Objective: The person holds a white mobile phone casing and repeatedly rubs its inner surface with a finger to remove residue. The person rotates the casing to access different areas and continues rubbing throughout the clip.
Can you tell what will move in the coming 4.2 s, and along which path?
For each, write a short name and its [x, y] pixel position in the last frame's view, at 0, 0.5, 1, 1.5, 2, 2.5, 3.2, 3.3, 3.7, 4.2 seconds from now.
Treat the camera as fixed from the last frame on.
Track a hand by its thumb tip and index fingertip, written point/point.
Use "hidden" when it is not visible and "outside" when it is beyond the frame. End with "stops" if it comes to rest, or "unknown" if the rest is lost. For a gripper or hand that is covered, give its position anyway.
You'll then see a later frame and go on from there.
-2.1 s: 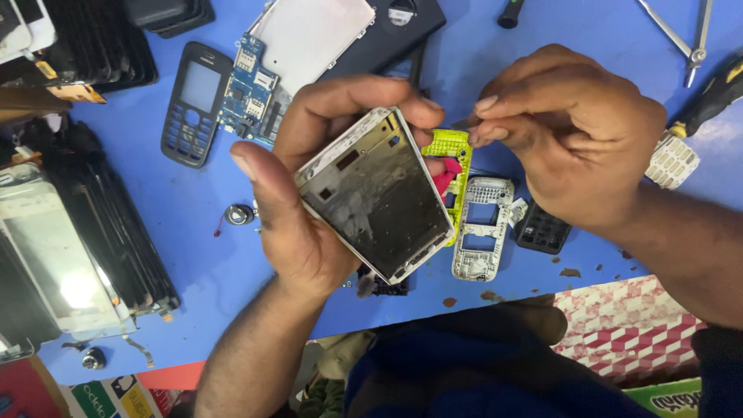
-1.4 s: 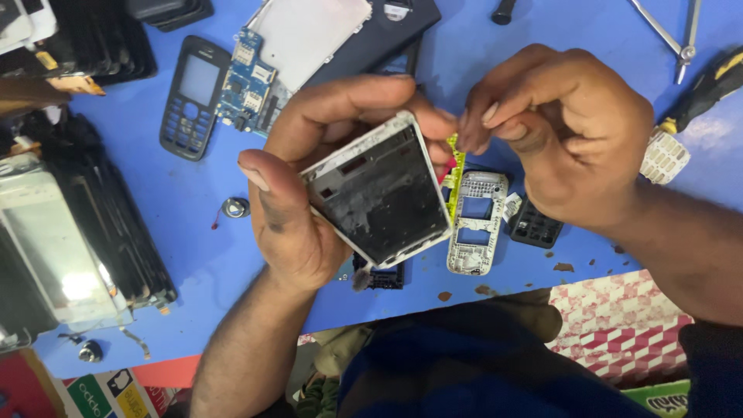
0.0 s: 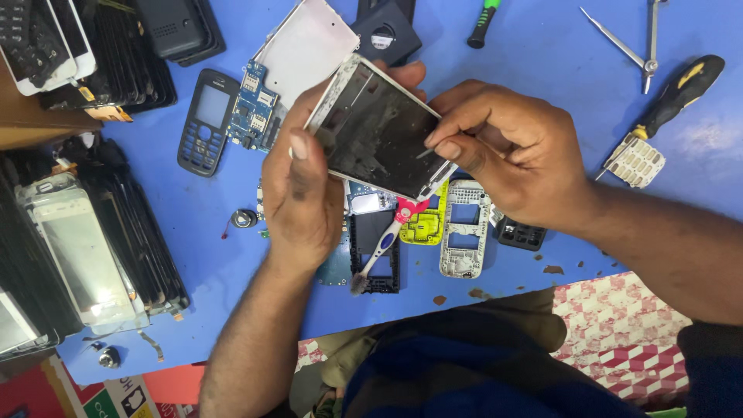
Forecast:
white phone casing: [378, 129] [370, 132] [412, 182] [412, 176] [412, 181] [410, 186] [412, 181] stops
small metal scraper blade: [426, 152] [420, 158] [415, 163] [410, 168] [408, 175] [409, 182] [408, 187] [413, 184] [425, 166] [425, 166]
left hand: [296, 145]/[364, 81] [299, 112]/[337, 97] [386, 135]/[403, 131] [385, 125]/[396, 139] [388, 131]/[395, 143] stops
right hand: [444, 150]/[436, 139] [447, 152]/[439, 141] [447, 146]/[438, 156] [453, 153]/[431, 162] [463, 158]/[429, 170] [447, 165]/[419, 176] [465, 174]/[428, 180] [466, 176]/[427, 178] [463, 154]/[427, 167] [454, 161]/[431, 166]

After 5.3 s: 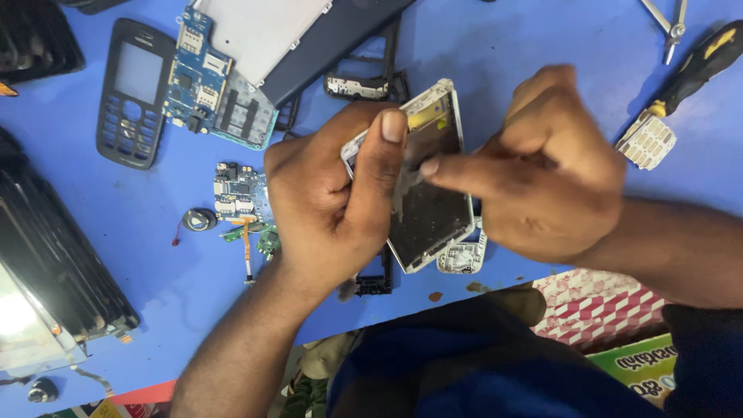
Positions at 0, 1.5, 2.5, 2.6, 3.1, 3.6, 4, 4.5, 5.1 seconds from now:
left hand: [392, 118]/[401, 126] [393, 107]/[398, 122] [401, 107]/[403, 124] [396, 107]/[403, 115] [402, 110]/[407, 125] [404, 119]/[409, 125] stops
right hand: [451, 157]/[436, 167] [422, 207]/[410, 205] [449, 172]/[420, 183] [423, 200]/[413, 204] [437, 171]/[420, 189] [426, 201]/[409, 202] [449, 175]/[428, 186] [421, 223]/[418, 215] [425, 205]/[434, 209]

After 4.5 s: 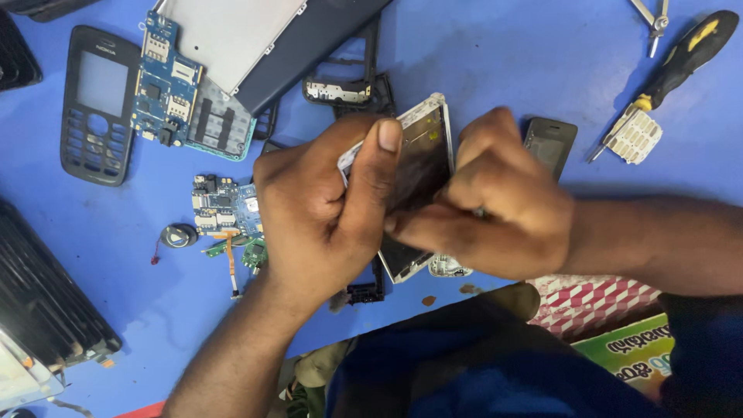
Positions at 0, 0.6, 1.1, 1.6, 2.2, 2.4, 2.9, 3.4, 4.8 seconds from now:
white phone casing: [411, 186] [417, 181] [407, 182] [399, 183] [345, 154] [322, 152] [268, 154] [267, 164] [258, 181]
small metal scraper blade: hidden hidden hidden hidden [454, 125] [475, 80] hidden hidden hidden
left hand: [391, 126]/[394, 142] [393, 125]/[396, 143] [385, 120]/[387, 128] [381, 115]/[383, 128] [242, 85]/[310, 86] [162, 67]/[263, 30] [34, 73]/[168, 23] [30, 56]/[179, 2] outside
right hand: [411, 233]/[408, 225] [414, 215]/[423, 219] [411, 239]/[407, 228] [418, 243]/[423, 238] [479, 107]/[476, 92] [499, 67]/[500, 53] outside outside unknown

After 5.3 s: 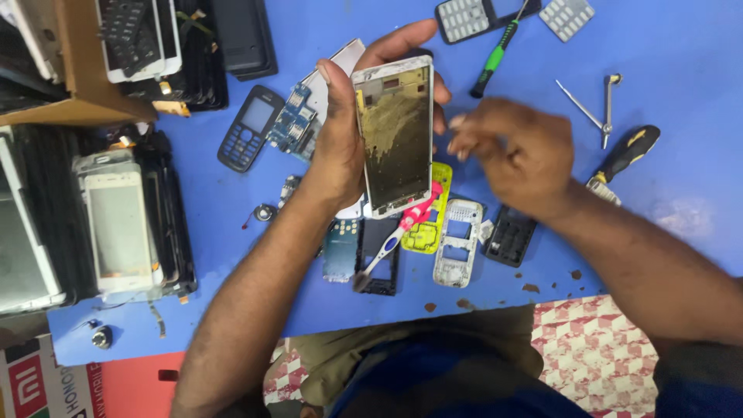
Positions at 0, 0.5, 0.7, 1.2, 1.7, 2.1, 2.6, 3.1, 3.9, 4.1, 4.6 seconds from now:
white phone casing: [397, 137] [434, 139] [437, 141] [450, 144] [453, 137] [456, 139] [454, 143] [450, 147] [445, 142] [441, 141] [434, 144]
small metal scraper blade: hidden hidden hidden [429, 145] [422, 165] [431, 154] [430, 158] [434, 159] [429, 169] [427, 167] [424, 172]
left hand: [318, 74]/[424, 40] [413, 84]/[482, 97] [419, 81]/[489, 102] [420, 85]/[480, 92] [424, 81]/[480, 98] [423, 85]/[481, 115] [421, 90]/[470, 112] [411, 92]/[463, 115] [391, 95]/[452, 111] [382, 100]/[446, 113] [366, 108]/[441, 117]
right hand: [469, 125]/[463, 114] [443, 175]/[438, 156] [444, 169]/[438, 152] [447, 160]/[443, 143] [446, 177]/[439, 157] [454, 170]/[440, 154] [457, 183]/[444, 160] [451, 180]/[443, 159] [454, 173]/[449, 166] [453, 171]/[445, 166] [446, 170]/[446, 165]

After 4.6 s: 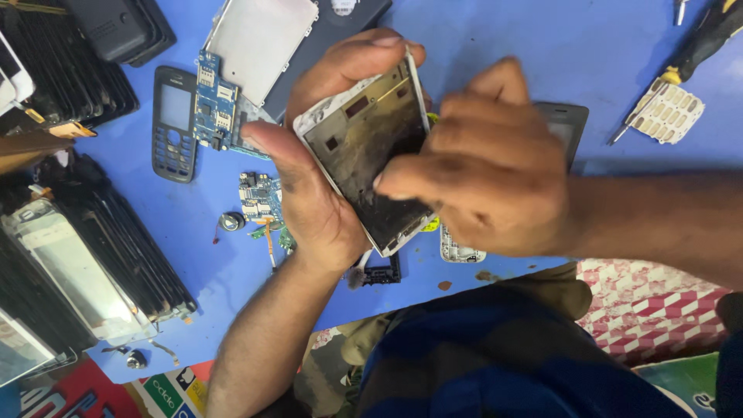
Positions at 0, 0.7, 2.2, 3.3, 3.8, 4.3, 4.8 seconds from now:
left hand: [239, 143]/[380, 93] [229, 160]/[370, 98] [237, 164]/[376, 106] [239, 151]/[384, 110] [257, 142]/[399, 109] unknown
right hand: [404, 173]/[395, 182] [399, 174]/[387, 181] [399, 178]/[393, 183] [409, 186]/[387, 186] [404, 193]/[382, 189] [402, 196]/[383, 187] [395, 184]/[382, 184]

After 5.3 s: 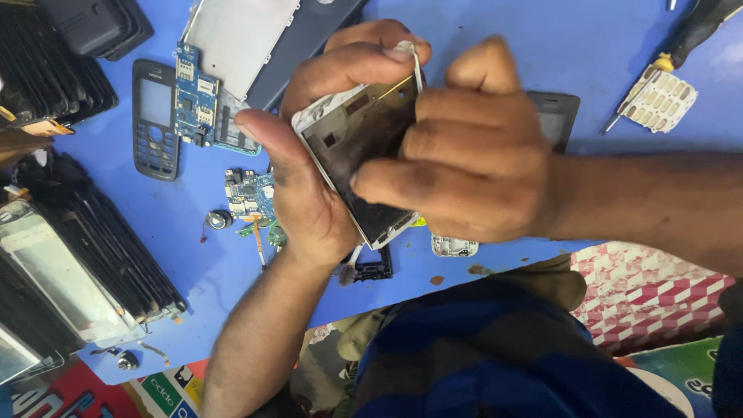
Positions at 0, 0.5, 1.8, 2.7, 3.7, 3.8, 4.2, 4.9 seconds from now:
white phone casing: hidden hidden [364, 160] [353, 159] [355, 151] [352, 151] [351, 154] [346, 156]
right hand: [390, 197]/[370, 186] [392, 196]/[374, 190] [394, 174]/[373, 186] [379, 193]/[368, 188] [391, 180]/[366, 185] [386, 180]/[365, 186] [391, 177]/[372, 183] [380, 189]/[365, 186]

